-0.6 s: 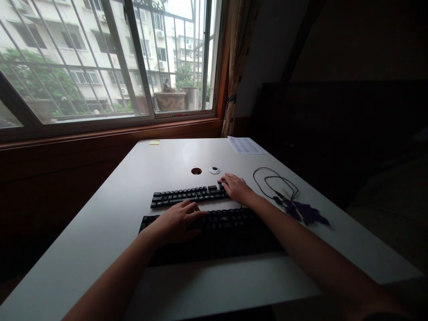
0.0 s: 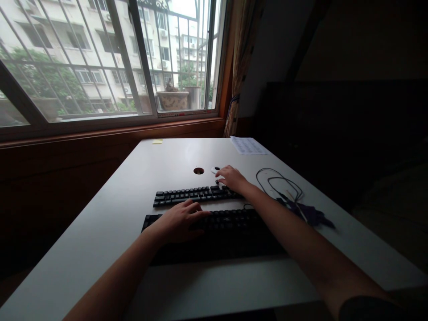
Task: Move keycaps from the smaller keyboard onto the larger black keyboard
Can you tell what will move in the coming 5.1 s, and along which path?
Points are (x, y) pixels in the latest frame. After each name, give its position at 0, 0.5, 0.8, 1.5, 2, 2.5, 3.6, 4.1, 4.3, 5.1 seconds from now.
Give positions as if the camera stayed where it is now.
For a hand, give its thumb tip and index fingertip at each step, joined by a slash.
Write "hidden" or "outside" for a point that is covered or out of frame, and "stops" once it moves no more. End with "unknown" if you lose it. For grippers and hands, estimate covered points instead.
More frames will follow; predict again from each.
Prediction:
black keycap: (218, 182) (219, 180) (232, 195) (250, 223) (250, 224) (253, 222) (250, 224) (250, 225) (250, 226) (254, 224)
right hand: (220, 180)/(216, 178) (220, 181)/(218, 181) (235, 198)/(232, 196) (253, 225)/(248, 224) (255, 227)/(249, 225) (259, 226)/(251, 222) (255, 228)/(248, 225) (255, 227)/(250, 228) (254, 227)/(249, 229) (268, 229)/(258, 218)

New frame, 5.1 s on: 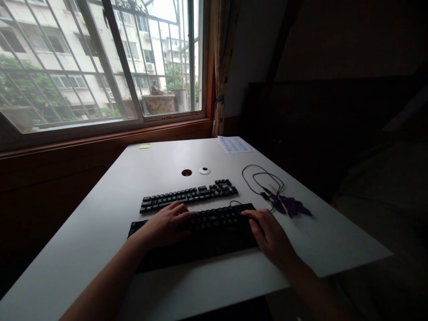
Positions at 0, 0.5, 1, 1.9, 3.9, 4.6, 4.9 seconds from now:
left hand: (188, 232)/(199, 214) (188, 231)/(200, 214) (188, 232)/(200, 214) (190, 227)/(198, 212) (116, 207)/(113, 199) stops
right hand: (253, 223)/(244, 214) (243, 238)/(237, 221) (239, 242)/(232, 224) (232, 244)/(223, 226) stops

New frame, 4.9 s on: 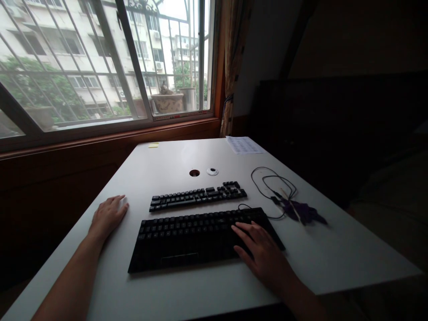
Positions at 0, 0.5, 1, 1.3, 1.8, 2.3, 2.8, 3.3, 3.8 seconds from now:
black keycap: (225, 184) (225, 184) (225, 184) (222, 182) (222, 182) (226, 183) (252, 218) (252, 221) (252, 222)
right hand: (238, 246)/(232, 228) (238, 190)/(230, 188) (231, 184)/(225, 183) (229, 182)/(223, 181) (224, 181)/(219, 178) (228, 185)/(223, 179) (258, 221)/(254, 218) (257, 223)/(254, 221) (256, 226)/(252, 227)

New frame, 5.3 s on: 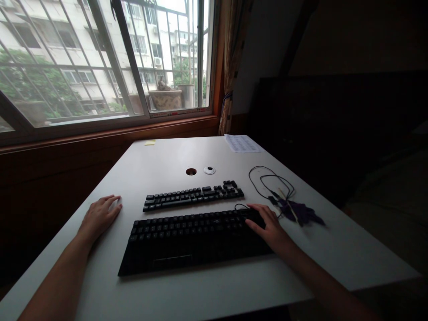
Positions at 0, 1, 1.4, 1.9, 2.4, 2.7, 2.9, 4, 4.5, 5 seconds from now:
left hand: (119, 205)/(119, 198) (119, 205)/(119, 198) (119, 205)/(119, 198) (119, 205)/(119, 198) (120, 206)/(119, 198) (121, 202)/(123, 197) (131, 208)/(135, 204) (157, 235)/(165, 219) stops
right hand: (250, 219)/(248, 207) (253, 221)/(251, 204) (253, 221)/(252, 204) (253, 221)/(252, 203) (252, 221)/(252, 204) (252, 221)/(252, 204) (251, 221)/(252, 204) (237, 184)/(229, 180) (230, 183)/(223, 180) (224, 179)/(219, 175)

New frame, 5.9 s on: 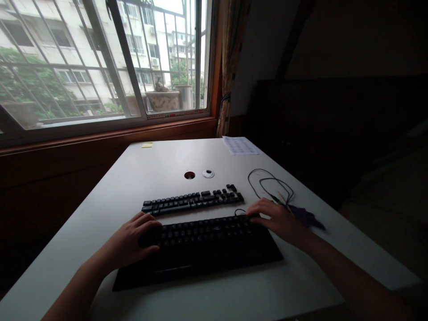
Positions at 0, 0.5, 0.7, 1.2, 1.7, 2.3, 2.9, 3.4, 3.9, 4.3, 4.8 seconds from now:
black keycap: (248, 215) (254, 229) (253, 229) (256, 230) (257, 227) (254, 229) (253, 230) hidden hidden hidden hidden
right hand: (252, 219)/(248, 217) (259, 233)/(253, 230) (259, 232)/(252, 230) (261, 232)/(255, 230) (261, 223)/(257, 213) (256, 225)/(254, 212) (256, 226)/(252, 212) (259, 227)/(256, 210) stops

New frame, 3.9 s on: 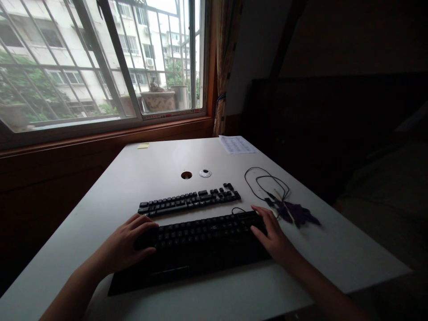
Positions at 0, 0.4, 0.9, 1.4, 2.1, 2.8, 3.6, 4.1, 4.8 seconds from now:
right hand: (256, 225)/(253, 208) (257, 224)/(254, 208) (256, 225)/(254, 208) (256, 226)/(254, 208) (258, 224)/(255, 208) (256, 224)/(254, 208) (234, 188)/(227, 182) (229, 182)/(223, 178) (226, 184)/(222, 183)

